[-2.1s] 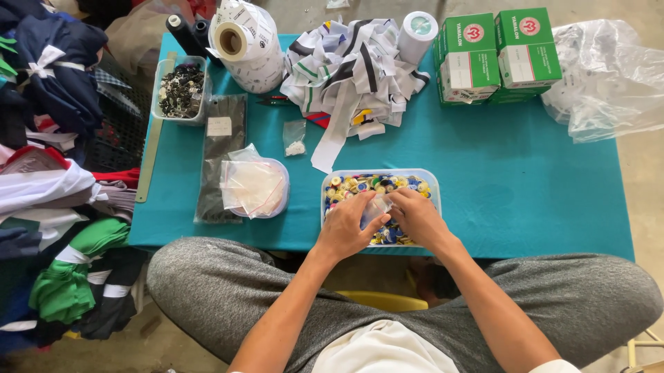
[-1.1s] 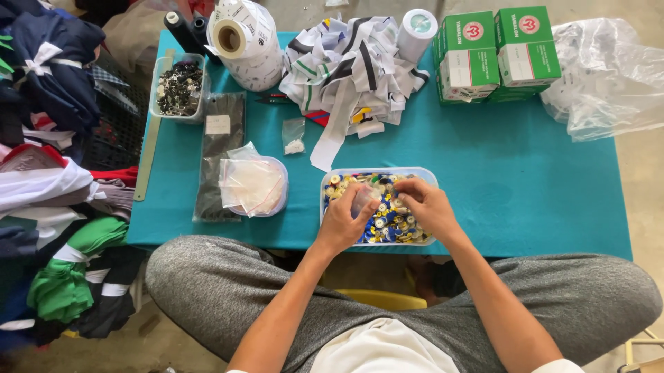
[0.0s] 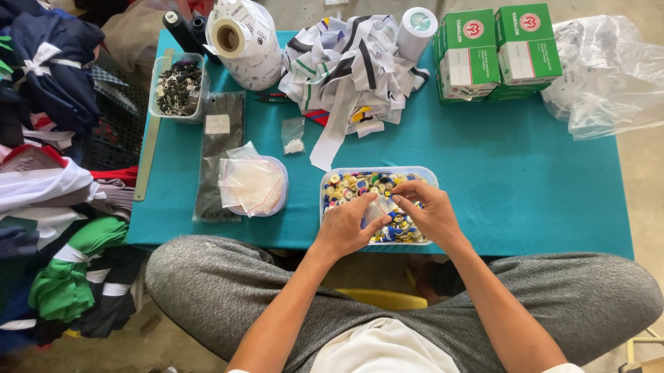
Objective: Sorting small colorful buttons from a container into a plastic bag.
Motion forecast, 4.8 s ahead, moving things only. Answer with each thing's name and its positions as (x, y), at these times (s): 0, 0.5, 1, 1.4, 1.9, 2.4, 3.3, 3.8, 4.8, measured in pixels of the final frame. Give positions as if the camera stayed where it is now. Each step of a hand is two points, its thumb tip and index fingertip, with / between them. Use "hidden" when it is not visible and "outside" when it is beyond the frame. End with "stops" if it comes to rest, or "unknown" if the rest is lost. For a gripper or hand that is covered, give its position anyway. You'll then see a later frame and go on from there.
left hand: (387, 217)/(377, 197) (389, 222)/(379, 196) (391, 220)/(380, 195) (392, 221)/(383, 192) (391, 225)/(387, 208) (386, 224)/(387, 208) (390, 224)/(387, 209) (396, 224)/(386, 214) (391, 229)/(385, 219)
right hand: (394, 199)/(394, 190) (387, 206)/(384, 197) (389, 208)/(386, 197) (387, 209)/(387, 202) (392, 204)/(391, 199) (395, 201)/(394, 197) (395, 203)/(393, 198) (393, 204)/(390, 200) (389, 207)/(386, 204)

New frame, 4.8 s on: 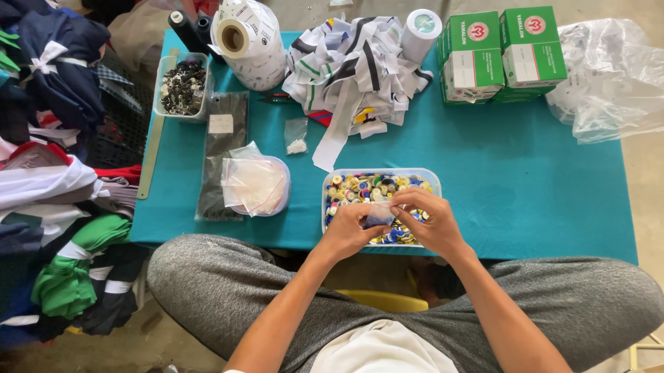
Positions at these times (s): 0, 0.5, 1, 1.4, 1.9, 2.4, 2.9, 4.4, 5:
small clear plastic bag with blue buttons: (380, 213) (384, 208) (384, 210) (385, 212) (382, 214) (381, 218) (378, 215) (367, 206) (368, 209)
left hand: (393, 231)/(388, 221) (387, 228)/(377, 211) (388, 231)/(388, 201) (386, 232)/(382, 209) (383, 232)/(384, 208) (400, 230)/(395, 207) (394, 224)/(387, 200) (385, 215)/(373, 194) (387, 218)/(376, 195)
right hand: (391, 208)/(388, 205) (394, 205)/(400, 209) (393, 205)/(400, 213) (397, 206)/(402, 216) (395, 210)/(399, 216) (388, 217)/(391, 223) (394, 203)/(395, 205) (399, 203)/(391, 180) (393, 208)/(388, 184)

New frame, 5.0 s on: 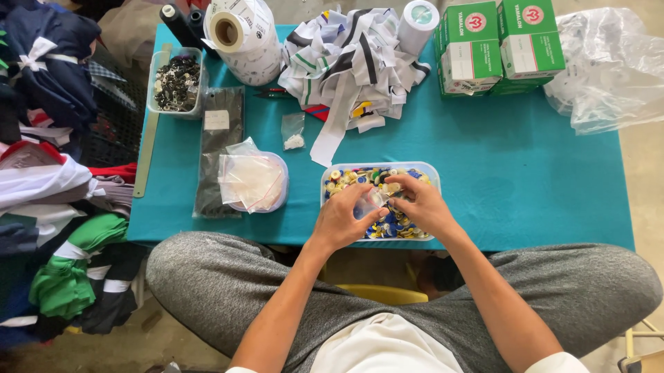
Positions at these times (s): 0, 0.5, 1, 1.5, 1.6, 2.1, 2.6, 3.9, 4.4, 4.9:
small clear plastic bag with blue buttons: (367, 203) (368, 204) (367, 204) (369, 204) (368, 205) (375, 209) (374, 207) (388, 200) (382, 202) (377, 207)
left hand: (387, 212)/(375, 189) (386, 215)/(376, 193) (385, 213)/(374, 192) (386, 214)/(375, 192) (386, 215)/(375, 192) (391, 219)/(381, 196) (393, 218)/(382, 194) (391, 223)/(389, 204) (384, 217)/(383, 202) (381, 224)/(376, 214)
right hand: (392, 202)/(387, 178) (394, 193)/(388, 177) (394, 191)/(391, 178) (392, 199)/(386, 192) (391, 196)/(386, 191) (386, 202)/(384, 195) (384, 210)/(382, 208) (402, 197)/(399, 190) (398, 202)/(392, 198) (394, 211)/(389, 207)

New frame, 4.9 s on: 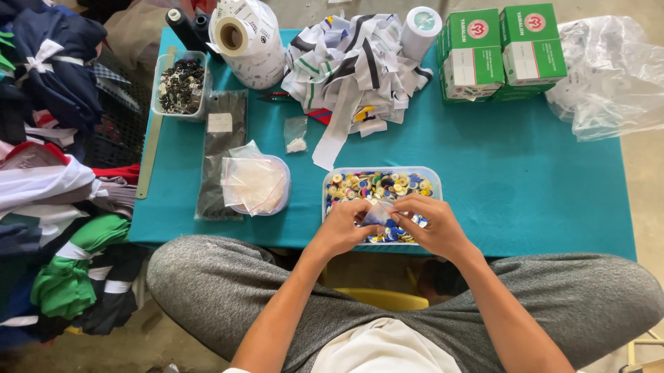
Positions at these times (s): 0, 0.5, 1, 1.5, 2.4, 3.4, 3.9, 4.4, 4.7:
left hand: (382, 230)/(377, 220) (396, 232)/(386, 197) (391, 219)/(381, 195) (388, 215)/(382, 192) (387, 214)/(377, 192) (387, 215)/(379, 192) (391, 221)/(381, 197) stops
right hand: (394, 216)/(390, 213) (389, 216)/(386, 215) (396, 202)/(390, 199) (379, 215)/(377, 209) (392, 203)/(388, 186) (395, 198)/(386, 189) (391, 202)/(391, 194) (391, 203)/(387, 204) (384, 215)/(383, 212)

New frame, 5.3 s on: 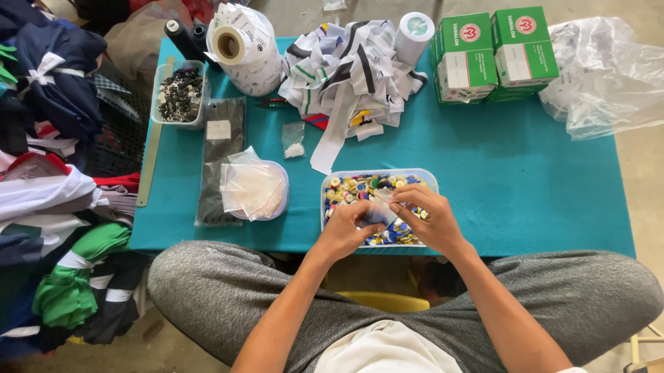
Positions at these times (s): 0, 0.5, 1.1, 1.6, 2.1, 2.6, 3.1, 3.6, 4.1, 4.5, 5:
small clear plastic bag with blue buttons: (381, 209) (375, 214) (375, 214) (375, 213) (370, 212) (368, 210) (366, 208) (366, 208) (373, 214) (372, 217) (370, 220)
left hand: (389, 229)/(383, 217) (390, 232)/(381, 219) (396, 235)/(390, 198) (394, 222)/(381, 203) (389, 216)/(380, 197) (388, 218)/(379, 191) (385, 213)/(373, 192) (385, 215)/(373, 191) (386, 223)/(378, 198) (389, 226)/(381, 201) (388, 227)/(381, 205)
right hand: (392, 206)/(390, 204) (388, 209)/(386, 209) (383, 218)/(384, 219) (383, 213)/(387, 216) (381, 218)/(379, 198) (390, 204)/(382, 190) (390, 200)/(386, 182) (392, 205)/(386, 199) (387, 208)/(392, 199) (394, 206)/(391, 200) (386, 228)/(386, 219)

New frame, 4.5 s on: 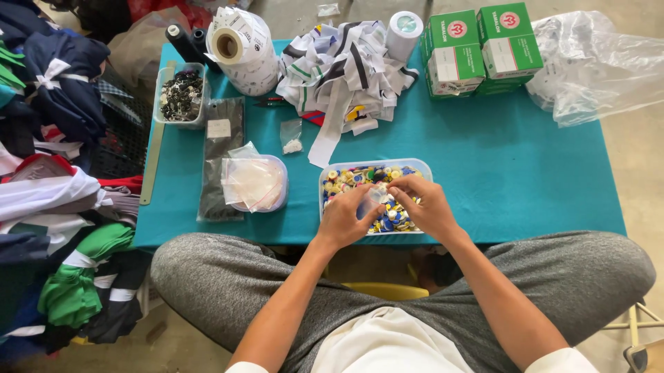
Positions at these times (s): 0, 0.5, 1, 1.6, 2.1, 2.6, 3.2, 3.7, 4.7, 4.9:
left hand: (385, 209)/(377, 186) (384, 211)/(378, 189) (383, 211)/(375, 191) (385, 214)/(376, 191) (382, 206)/(372, 182) (383, 209)/(373, 187) (387, 214)/(380, 192) (391, 215)/(382, 192) (383, 215)/(379, 207) (386, 217)/(373, 216)
right hand: (390, 189)/(387, 184) (383, 215)/(383, 206) (384, 213)/(387, 209) (386, 210)/(386, 208) (401, 196)/(391, 189) (400, 198)/(395, 188) (383, 200)/(389, 194) (378, 205)/(378, 198) (382, 203)/(379, 200) (384, 202)/(379, 198)

